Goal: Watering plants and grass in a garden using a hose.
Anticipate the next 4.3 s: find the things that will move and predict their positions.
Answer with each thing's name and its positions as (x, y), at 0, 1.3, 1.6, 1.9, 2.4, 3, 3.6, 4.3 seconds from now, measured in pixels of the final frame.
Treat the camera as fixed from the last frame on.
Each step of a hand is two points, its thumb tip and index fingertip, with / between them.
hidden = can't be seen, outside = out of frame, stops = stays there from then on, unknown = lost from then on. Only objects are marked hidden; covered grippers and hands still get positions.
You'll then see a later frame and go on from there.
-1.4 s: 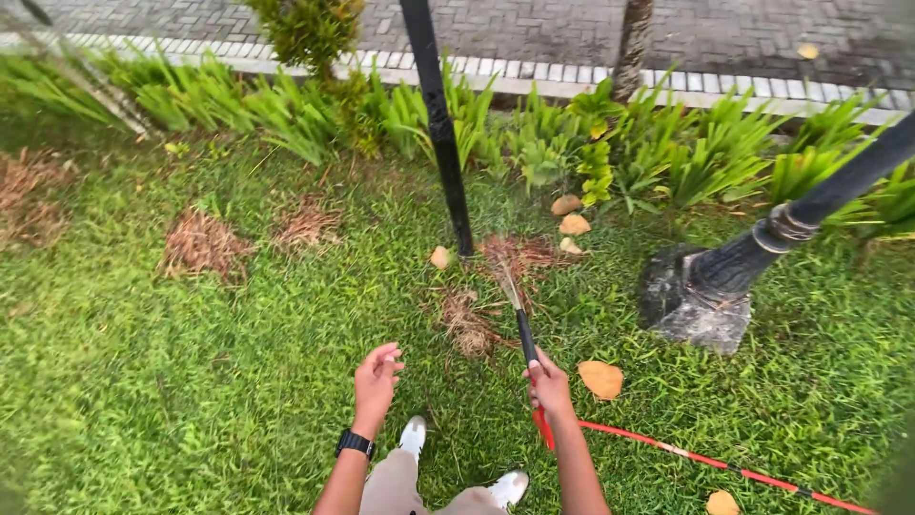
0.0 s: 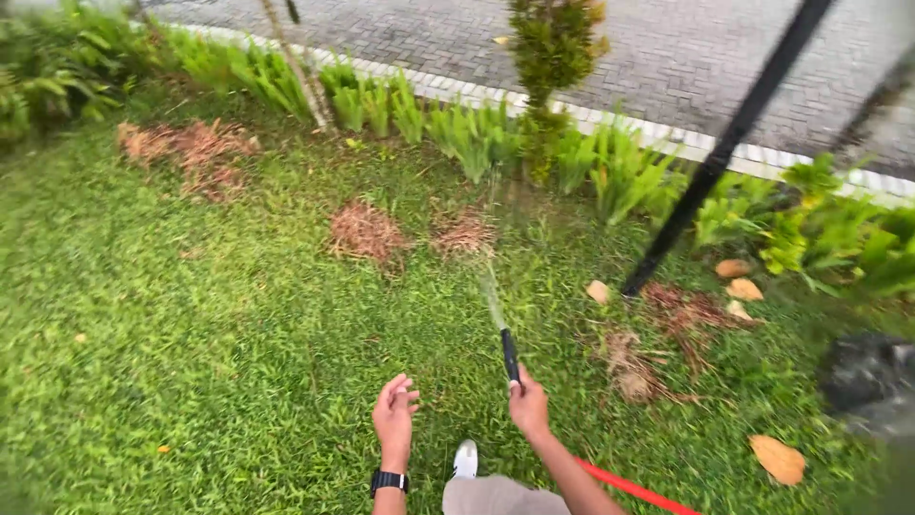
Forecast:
red garden hose with black nozzle: (510, 358) (485, 273) (518, 276) (537, 292) (578, 310) (580, 301) (511, 271) (522, 283)
left hand: (402, 388)/(404, 376) (332, 275)/(336, 266) (363, 266)/(368, 259) (405, 257)/(411, 252) (466, 269)/(470, 267) (455, 259)/(459, 252) (424, 257)/(428, 251) (404, 372)/(399, 364)
right hand: (515, 380)/(520, 361) (478, 287)/(490, 279) (501, 290)/(516, 283) (536, 308)/(549, 302) (578, 327)/(586, 320) (572, 315)/(578, 308) (517, 291)/(519, 279) (538, 298)/(534, 285)

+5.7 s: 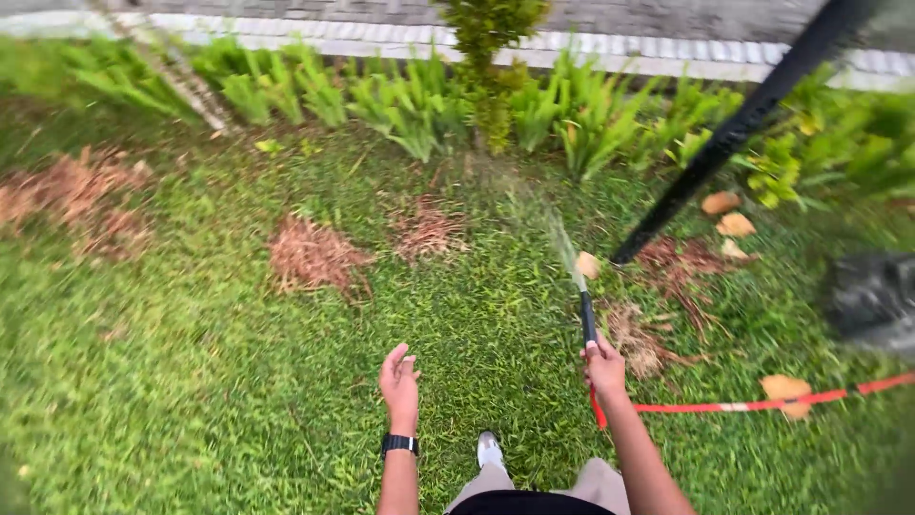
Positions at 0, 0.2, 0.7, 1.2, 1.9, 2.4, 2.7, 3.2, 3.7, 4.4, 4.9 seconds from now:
red garden hose with black nozzle: (588, 319) (621, 334) (729, 366) (847, 413) (849, 381) (774, 311) (745, 261) (660, 254) (502, 238) (424, 365) (269, 442)
left hand: (409, 360)/(404, 345) (443, 343)/(441, 328) (578, 334)/(582, 321) (767, 372)/(770, 359) (831, 395)/(822, 412) (764, 330)/(765, 343) (734, 282)/(738, 294) (643, 273)/(651, 287) (492, 252)/(501, 266) (414, 372)/(402, 397) (241, 462)/(229, 481)
right hand: (587, 345)/(589, 328) (617, 361)/(622, 344) (719, 389)/(728, 375) (835, 438)/(847, 424) (831, 423)/(843, 404) (697, 438)/(673, 441) (686, 419)/(635, 406) (632, 372)/(588, 356) (780, 486)/(765, 462) outside outside

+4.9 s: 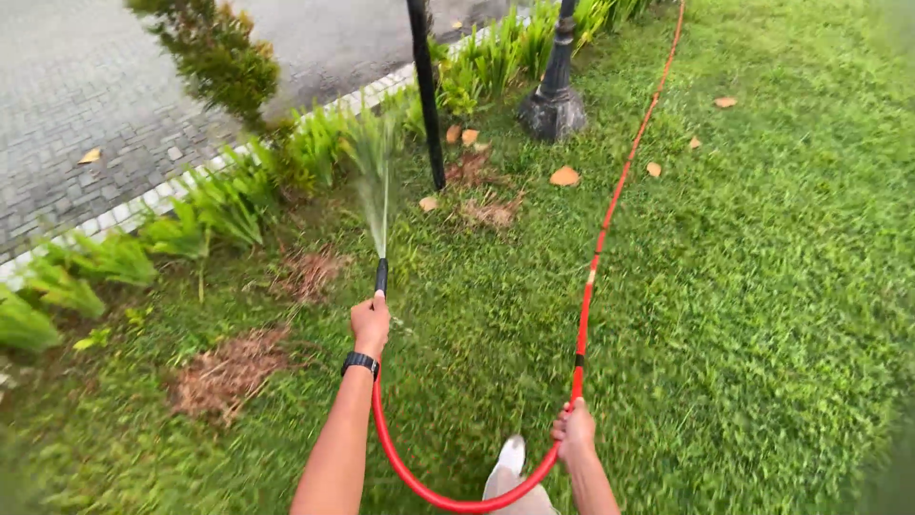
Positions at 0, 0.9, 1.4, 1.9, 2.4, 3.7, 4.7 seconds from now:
red garden hose with black nozzle: (382, 279) outside outside outside hidden hidden hidden
left hand: (380, 292)/(383, 317) outside outside outside unknown
right hand: (580, 398)/(567, 407) outside outside unknown

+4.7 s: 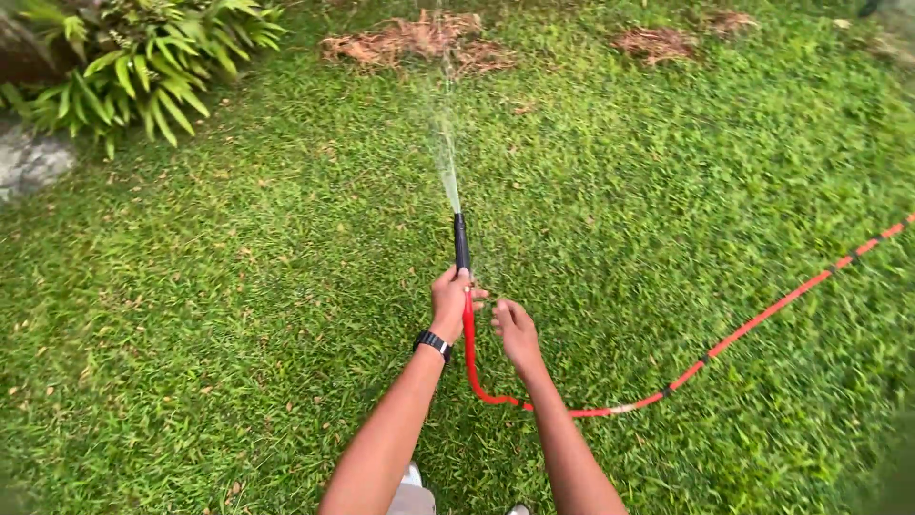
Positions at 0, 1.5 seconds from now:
red garden hose with black nozzle: (462, 245) (291, 105)
left hand: (463, 268)/(471, 273) (140, 188)/(142, 184)
right hand: (502, 305)/(497, 302) (295, 122)/(298, 138)

